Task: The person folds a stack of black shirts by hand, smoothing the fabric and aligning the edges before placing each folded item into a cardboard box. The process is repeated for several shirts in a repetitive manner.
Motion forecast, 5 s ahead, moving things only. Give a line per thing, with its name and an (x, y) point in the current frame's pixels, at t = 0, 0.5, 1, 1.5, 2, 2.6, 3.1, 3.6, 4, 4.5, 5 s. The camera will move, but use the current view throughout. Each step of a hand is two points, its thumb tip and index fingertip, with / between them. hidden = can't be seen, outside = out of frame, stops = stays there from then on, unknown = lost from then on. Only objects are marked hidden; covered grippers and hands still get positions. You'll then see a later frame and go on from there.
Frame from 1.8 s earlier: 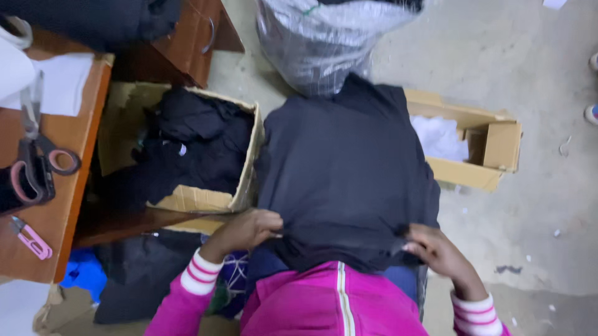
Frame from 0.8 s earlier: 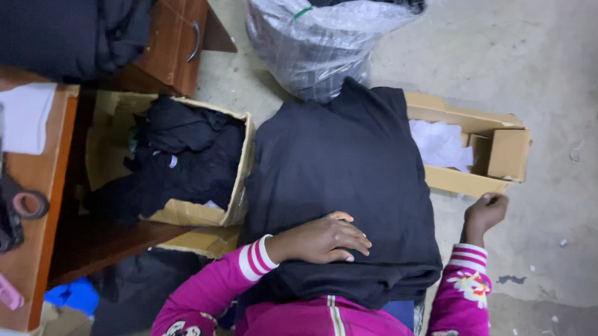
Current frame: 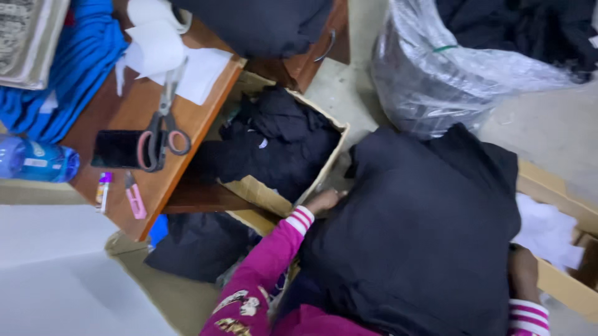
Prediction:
black polo shirt with purple logo: (278, 116) (287, 115) (427, 202) (448, 233) (438, 223) (434, 262) (441, 296) (428, 288) (429, 280) stops
left hand: (351, 188)/(353, 191) (301, 134)/(302, 122) unknown
right hand: (508, 248)/(507, 261) (558, 271)/(551, 278) (501, 213)/(466, 209) (517, 244)/(504, 237) (516, 254)/(509, 250) outside/(429, 327) outside outside outside outside outside

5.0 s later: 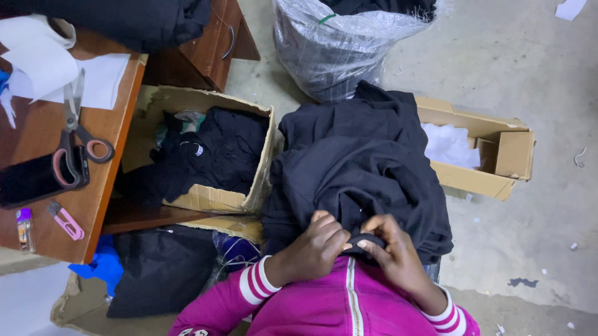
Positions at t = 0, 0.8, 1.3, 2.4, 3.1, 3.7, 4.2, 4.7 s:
left hand: (351, 246)/(344, 249) (351, 242)/(342, 250) (363, 260)/(350, 254) (355, 242)/(350, 248) (359, 254)/(353, 245) (352, 243)/(351, 243) (354, 252)/(346, 246) (353, 244)/(351, 238)
right hand: (362, 247)/(362, 240) (358, 248)/(368, 241) (370, 230)/(381, 248) (363, 258)/(362, 247) (360, 251)/(363, 244) (362, 257)/(360, 246) (360, 251)/(359, 241) (362, 238)/(362, 236)

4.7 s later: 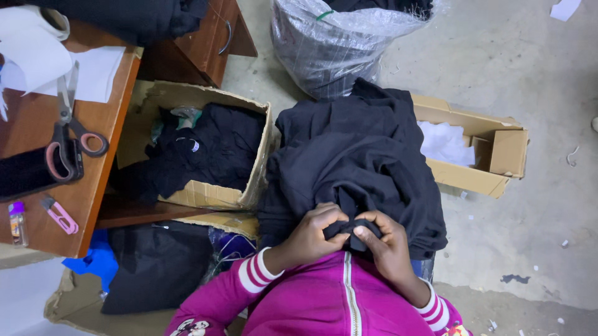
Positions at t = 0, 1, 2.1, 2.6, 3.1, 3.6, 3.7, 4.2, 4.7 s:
black polo shirt with purple logo: (355, 189) (352, 195) (363, 24) (371, 8) (383, 7) (356, 150) (354, 150) (350, 156) (350, 160)
left hand: (348, 239)/(346, 233) (294, 198)/(297, 188) outside (216, 21)/(224, 14) (220, 8)/(228, 0) (292, 193)/(291, 184) (311, 199)/(314, 195) (308, 194)/(312, 185) (306, 221)/(310, 216)
right hand: (357, 233)/(357, 231) (423, 221)/(412, 213) (511, 7)/outside (576, 31)/(554, 16) unknown

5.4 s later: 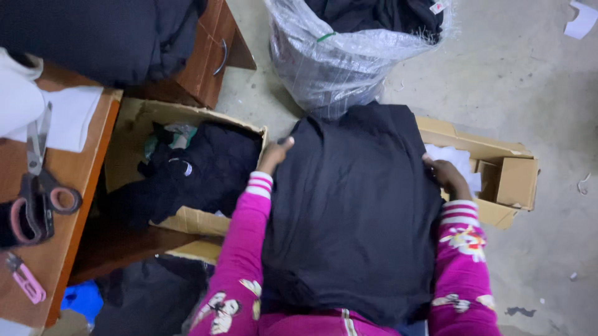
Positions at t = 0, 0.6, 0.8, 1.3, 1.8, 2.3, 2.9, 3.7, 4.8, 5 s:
black polo shirt with purple logo: (353, 205) (354, 217) (354, 217) (350, 228) (351, 231) (356, 223) (352, 215) stops
left hand: (298, 135)/(282, 141) (314, 184)/(311, 165) (303, 217)/(299, 196) (340, 275)/(331, 267) (350, 299)/(341, 289) (345, 304)/(346, 295) (336, 277)/(328, 273) (342, 330)/(332, 314) (340, 319)/(333, 314) (347, 316)/(339, 305)
right hand: (422, 152)/(426, 162) (399, 193)/(397, 176) (405, 229)/(410, 210) (356, 272)/(366, 273) (351, 274)/(357, 266) (351, 270)/(364, 269) (341, 289)/(356, 248) (343, 274)/(351, 249) (339, 289)/(349, 246) (339, 297)/(350, 254)

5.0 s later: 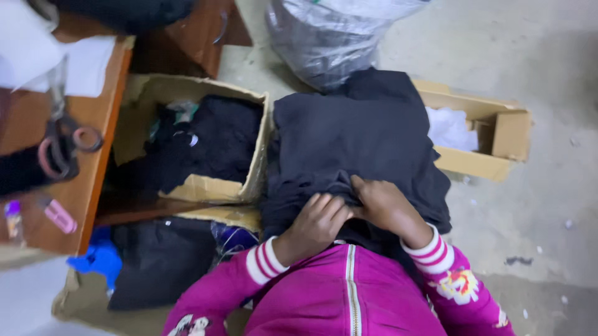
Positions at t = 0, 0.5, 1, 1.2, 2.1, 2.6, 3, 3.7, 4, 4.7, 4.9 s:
black polo shirt with purple logo: (353, 147) (352, 147) (295, 118) (295, 118) (295, 118) (295, 118) (295, 118) hidden hidden hidden hidden
black polo shirt with white and purple neck label: (192, 154) (192, 154) (192, 154) (192, 154) (421, 82) (411, 154) (414, 114) (349, 139) (347, 147) (347, 157) (343, 160)
left hand: (354, 229)/(346, 223) (353, 213)/(349, 199) (271, 193)/(285, 196) (215, 142)/(219, 137) (347, 192)/(350, 185) (385, 115)/(402, 99) (332, 125)/(339, 111) (315, 139)/(325, 126) (372, 185)/(366, 180) (342, 181)/(351, 173) (339, 204)/(343, 194)
right hand: (345, 226)/(354, 191) (355, 226)/(348, 199) (322, 215)/(298, 190) (319, 237)/(293, 208) (380, 148)/(375, 132) (380, 195)/(380, 176) (492, 106)/(518, 88) (414, 152)/(430, 122) (447, 149)/(419, 132) (394, 201)/(378, 194) (380, 214)/(362, 207)

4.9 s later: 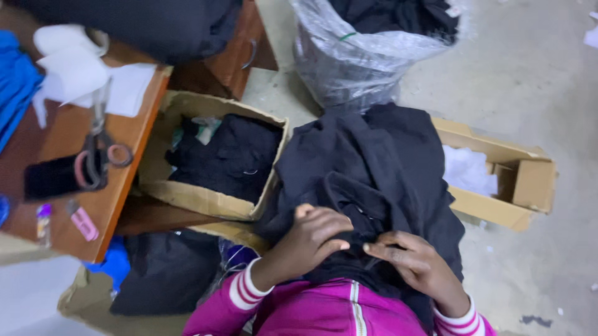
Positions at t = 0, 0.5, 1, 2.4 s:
left hand: (348, 248)/(353, 238) (349, 251)/(346, 244) (352, 248)/(352, 252) (364, 244)/(356, 240)
right hand: (388, 264)/(371, 254) (383, 274)/(374, 269) (366, 266)/(366, 261) (366, 236)/(364, 238)

